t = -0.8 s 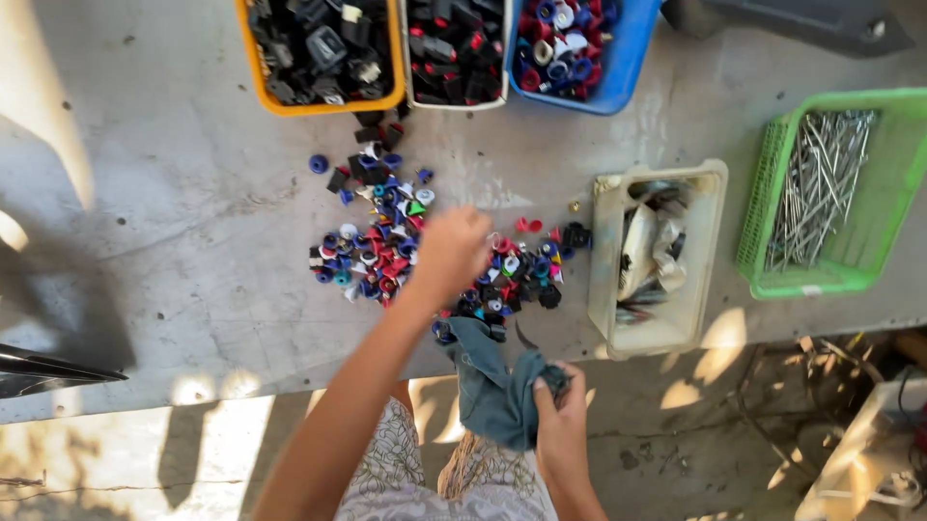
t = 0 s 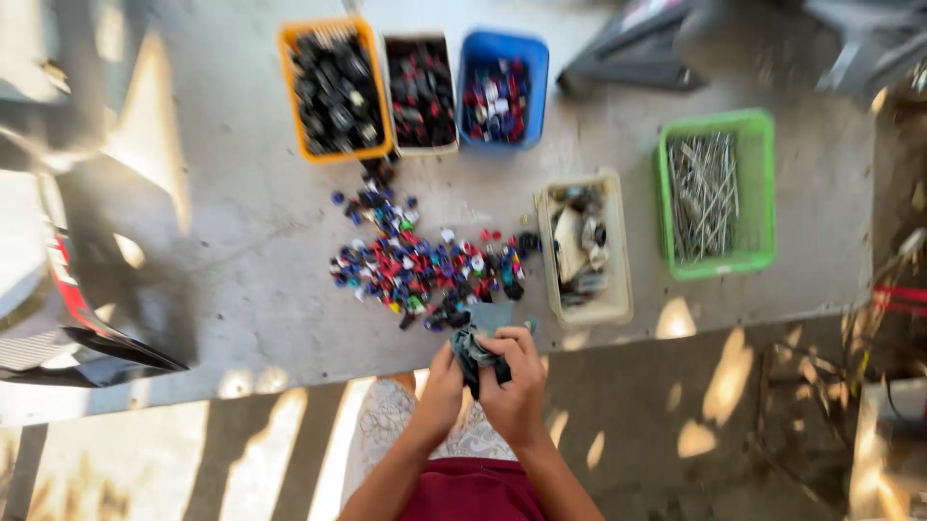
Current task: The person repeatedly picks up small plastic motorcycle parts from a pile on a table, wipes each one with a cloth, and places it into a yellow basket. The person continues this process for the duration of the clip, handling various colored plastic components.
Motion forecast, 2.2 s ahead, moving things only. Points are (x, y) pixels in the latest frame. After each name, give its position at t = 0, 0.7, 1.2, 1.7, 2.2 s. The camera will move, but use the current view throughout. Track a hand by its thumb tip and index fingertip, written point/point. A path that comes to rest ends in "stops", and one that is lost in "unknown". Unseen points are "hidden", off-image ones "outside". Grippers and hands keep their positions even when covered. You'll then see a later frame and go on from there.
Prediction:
dark teal cloth: (479, 356) (428, 465) (405, 473) (414, 497) outside
small black plastic part: (466, 343) hidden hidden hidden (422, 508)
left hand: (467, 357)/(482, 332) (371, 402)/(414, 409) (350, 422)/(397, 429) (349, 391)/(376, 400) (408, 465)/(452, 473)
right hand: (485, 362)/(481, 342) (430, 504)/(415, 502) outside/(389, 517) (409, 470)/(388, 482) (406, 513)/outside

